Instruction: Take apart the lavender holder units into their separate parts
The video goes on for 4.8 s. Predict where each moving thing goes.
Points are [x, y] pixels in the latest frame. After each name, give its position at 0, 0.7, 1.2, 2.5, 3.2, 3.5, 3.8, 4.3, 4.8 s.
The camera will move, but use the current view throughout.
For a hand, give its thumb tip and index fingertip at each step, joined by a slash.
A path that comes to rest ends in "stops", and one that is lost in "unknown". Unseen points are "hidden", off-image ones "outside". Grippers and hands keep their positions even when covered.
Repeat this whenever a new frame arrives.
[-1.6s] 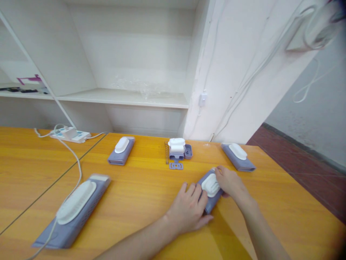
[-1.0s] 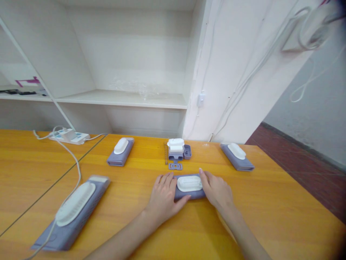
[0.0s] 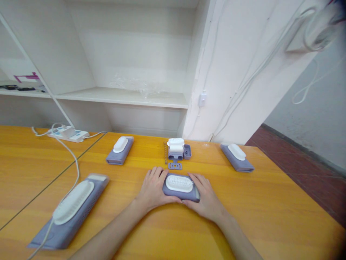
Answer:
lavender holder body: [176, 186] [175, 186] [171, 183] [172, 187] [173, 191] [170, 185] [169, 183] stops
white oval brush: [180, 183] [178, 184] [174, 178] [176, 186] [177, 189] [174, 183] [173, 180] [172, 176] [173, 177]
white roller with clear cap: [197, 193] [195, 193] [192, 184] [195, 191] [197, 196] [199, 189] [200, 186] [204, 177] [198, 177]
left hand: [181, 204]/[171, 174] [177, 205]/[174, 174] [174, 198]/[170, 170] [173, 199]/[170, 171] [174, 204]/[171, 172] [173, 200]/[168, 169] [173, 198]/[166, 168] [172, 193]/[166, 166] [173, 195]/[168, 168]
right hand: [185, 201]/[189, 174] [184, 203]/[187, 177] [190, 195]/[194, 174] [186, 200]/[192, 178] [186, 203]/[197, 188] [187, 201]/[200, 180] [191, 195]/[205, 180] [202, 184]/[208, 171] [199, 185]/[201, 169]

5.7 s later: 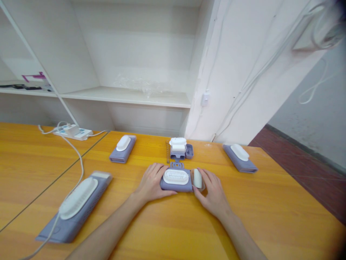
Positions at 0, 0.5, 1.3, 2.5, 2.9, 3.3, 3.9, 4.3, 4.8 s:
white roller with clear cap: [198, 178] [204, 173] stops
left hand: [175, 194]/[171, 167] [176, 195]/[170, 168] [176, 199]/[173, 170] stops
right hand: [196, 186]/[197, 169] [206, 179]/[206, 168] [188, 198]/[191, 174] [186, 200]/[188, 175] stops

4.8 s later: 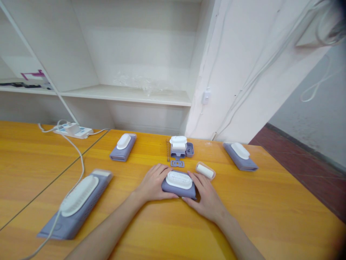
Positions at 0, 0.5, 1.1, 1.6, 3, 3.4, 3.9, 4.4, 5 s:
left hand: [177, 199]/[175, 170] [178, 199]/[175, 170] [177, 200]/[175, 170] [177, 195]/[175, 170] [174, 186]/[175, 172] [173, 187]/[174, 176] [173, 185]/[172, 175] [183, 197]/[174, 171] [186, 199]/[172, 165]
right hand: [186, 197]/[188, 173] [187, 197]/[188, 173] [187, 197]/[188, 173] [187, 197]/[188, 173] [187, 199]/[190, 173] [186, 205]/[188, 177] [185, 201]/[187, 178] [183, 202]/[187, 176] [181, 198]/[186, 177]

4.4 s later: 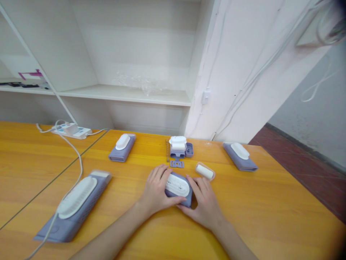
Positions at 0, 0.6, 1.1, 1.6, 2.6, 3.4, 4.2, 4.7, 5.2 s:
left hand: [183, 198]/[174, 171] [186, 199]/[171, 166] [182, 192]/[175, 173] [179, 187]/[174, 171] [177, 189]/[177, 178] [177, 188]/[177, 178] [184, 196]/[182, 178] [182, 195]/[183, 181] [182, 194]/[181, 178]
right hand: [182, 203]/[186, 177] [181, 199]/[185, 177] [181, 199]/[184, 178] [178, 199]/[183, 177] [184, 193]/[185, 181] [185, 190]/[184, 179] [187, 190]/[187, 175] [179, 200]/[187, 173] [179, 199]/[187, 173]

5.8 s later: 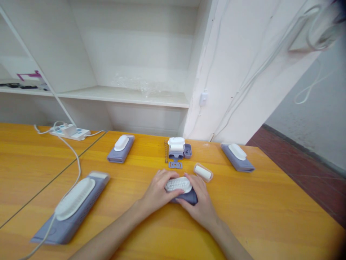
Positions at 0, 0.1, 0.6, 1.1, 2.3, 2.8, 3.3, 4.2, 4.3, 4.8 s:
lavender holder body: [176, 191] [177, 192] [177, 192] [176, 190] [175, 186] [175, 186] [175, 185] [179, 197] [177, 186] [174, 180]
white oval brush: [178, 185] [180, 187] [183, 188] [191, 182] [219, 174] stops
left hand: [182, 191]/[179, 178] [182, 193]/[180, 180] [179, 196]/[180, 178] [178, 196]/[175, 186] [176, 191]/[173, 186] [179, 197]/[174, 185] [180, 201]/[175, 177] [179, 185]/[176, 172] [174, 177]/[171, 168] [170, 174]/[168, 165]
right hand: [181, 197]/[186, 175] [182, 196]/[185, 179] [185, 195]/[190, 190] [193, 187]/[198, 188] [219, 174]/[224, 171] [212, 175]/[214, 170] [193, 187]/[194, 177] [189, 185]/[184, 179] [185, 190]/[181, 179] [178, 198]/[183, 173]

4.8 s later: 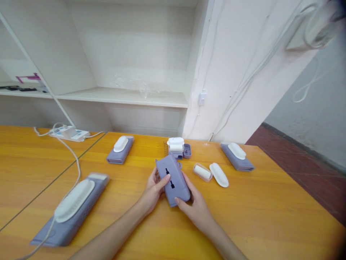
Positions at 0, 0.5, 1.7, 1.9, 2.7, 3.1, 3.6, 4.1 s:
left hand: [169, 175]/[167, 166] [170, 181]/[165, 170] [171, 182]/[165, 170] [172, 182]/[165, 169] [171, 180]/[164, 168] stops
right hand: [178, 198]/[182, 173] [181, 198]/[183, 176] [182, 196]/[181, 186] [182, 197]/[181, 187] [181, 197]/[181, 190] stops

